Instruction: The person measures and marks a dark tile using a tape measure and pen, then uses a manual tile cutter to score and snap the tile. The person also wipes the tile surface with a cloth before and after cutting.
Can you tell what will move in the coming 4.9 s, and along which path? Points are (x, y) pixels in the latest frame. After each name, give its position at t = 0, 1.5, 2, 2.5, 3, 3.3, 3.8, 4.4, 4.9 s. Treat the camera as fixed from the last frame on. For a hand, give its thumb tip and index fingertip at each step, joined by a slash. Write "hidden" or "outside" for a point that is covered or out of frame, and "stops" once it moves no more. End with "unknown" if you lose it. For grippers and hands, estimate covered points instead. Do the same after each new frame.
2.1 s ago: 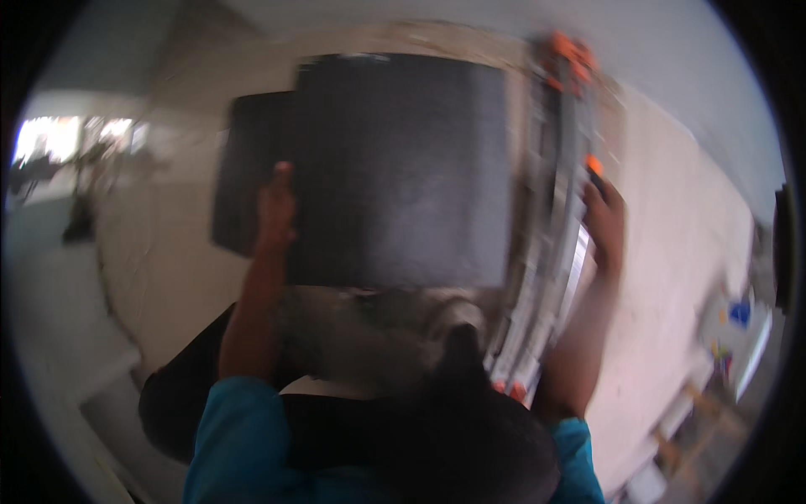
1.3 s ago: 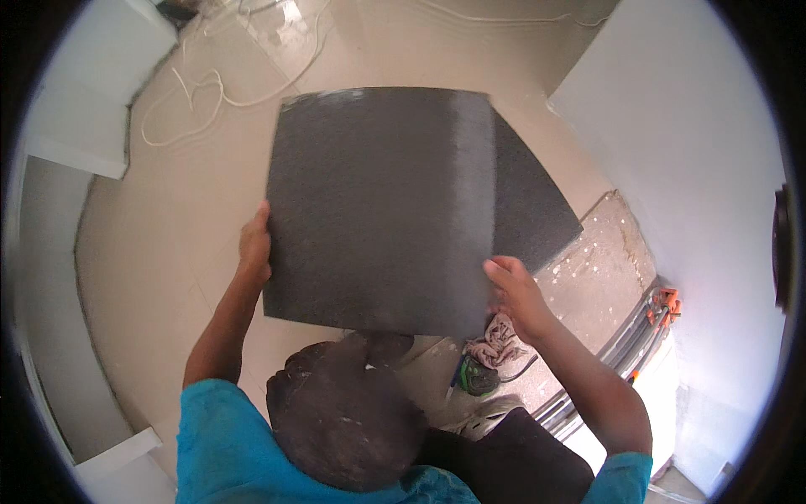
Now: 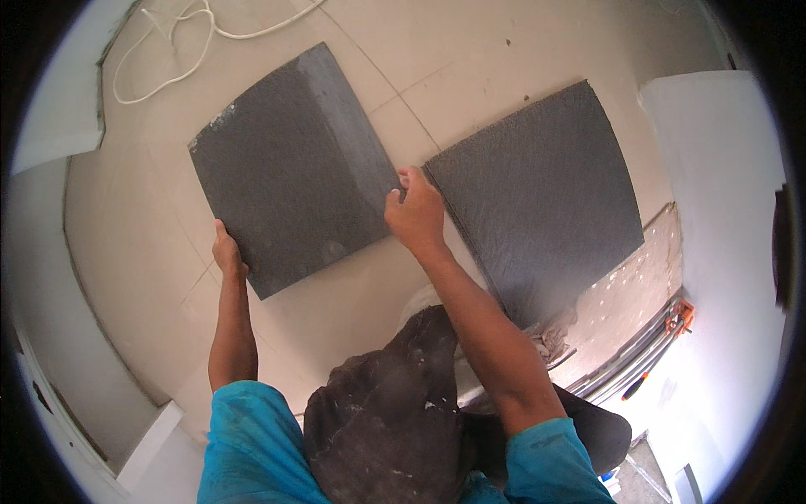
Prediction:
dark tile with a pale stripe: (295, 170) (337, 150) stops
pink cloth: (552, 343) (552, 343) (587, 298) (621, 209) (624, 168) (631, 213) (547, 263) (536, 275) (598, 248)
left hand: (217, 221)/(227, 234) (493, 158)/(475, 134) (514, 171)/(492, 149) (527, 179)/(503, 140) (535, 184)/(533, 145) (521, 185)/(518, 146) (515, 179)/(517, 143) (506, 185)/(506, 150) (525, 170)/(525, 134)
right hand: (396, 193)/(404, 172) (577, 323)/(596, 305) (609, 316)/(615, 309) (644, 221)/(650, 224) (648, 185)/(653, 187) (656, 221)/(656, 225) (590, 263)/(591, 265) (573, 287)/(577, 285) (618, 263)/(633, 258)

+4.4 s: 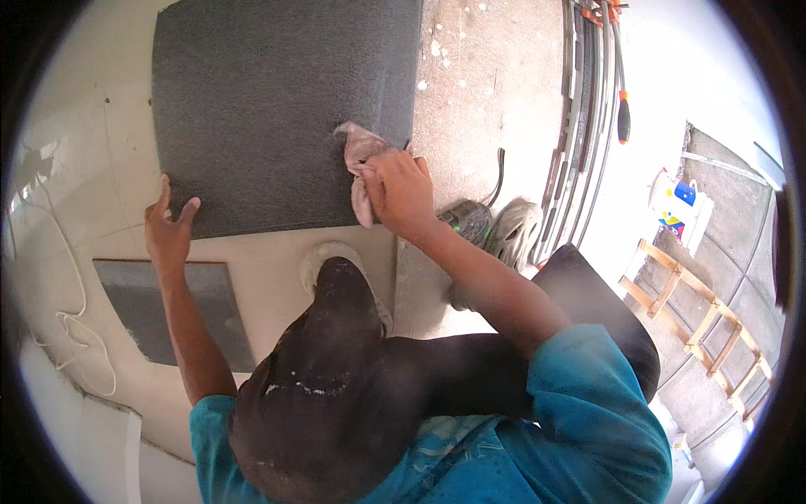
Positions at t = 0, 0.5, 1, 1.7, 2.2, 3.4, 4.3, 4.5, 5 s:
pink cloth: (364, 164) (387, 62) outside (400, 5) (408, 18) (369, 114) (367, 201) (387, 89) (355, 203)
left hand: (197, 195)/(167, 174) (184, 172)/(154, 150) (191, 180)/(162, 156) (196, 176)/(167, 156) (191, 182)/(164, 160) (197, 190)/(167, 168) (190, 189)/(161, 169) (187, 181)/(157, 159) (204, 190)/(173, 169)
right hand: (371, 171)/(377, 160) (378, 85)/(404, 43) outside outside (386, 80)/(390, 38) (377, 130)/(383, 100) (381, 203)/(378, 174) (389, 125)/(400, 101) (367, 212)/(349, 197)

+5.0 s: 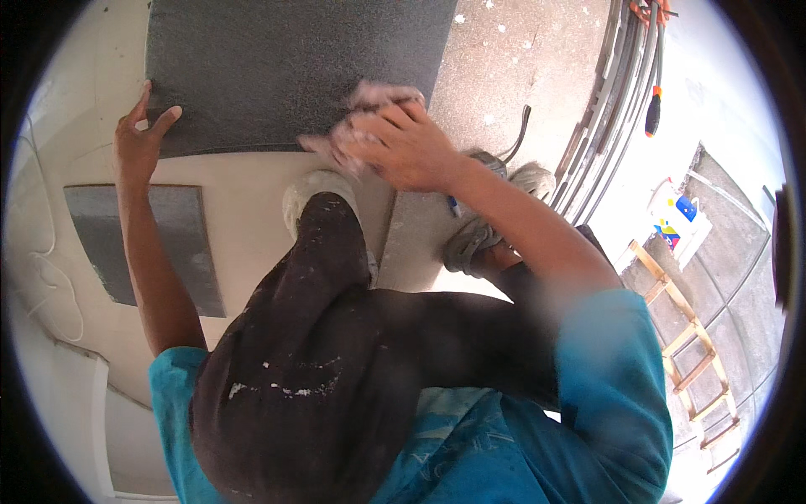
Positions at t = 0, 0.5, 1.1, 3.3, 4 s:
plain dark tile: (290, 53) (290, 53) (290, 53) (290, 53) (290, 8)
pink cloth: (359, 123) (382, 62) outside (510, 16) (563, 14)
left hand: (179, 109)/(147, 88) (169, 105)/(137, 87) (176, 106)/(146, 87) (174, 108)/(126, 105) (165, 114)/(139, 139)
right hand: (372, 137)/(353, 116) (401, 74)/(385, 65) outside (534, 39)/(531, 12) (440, 102)/(459, 89)

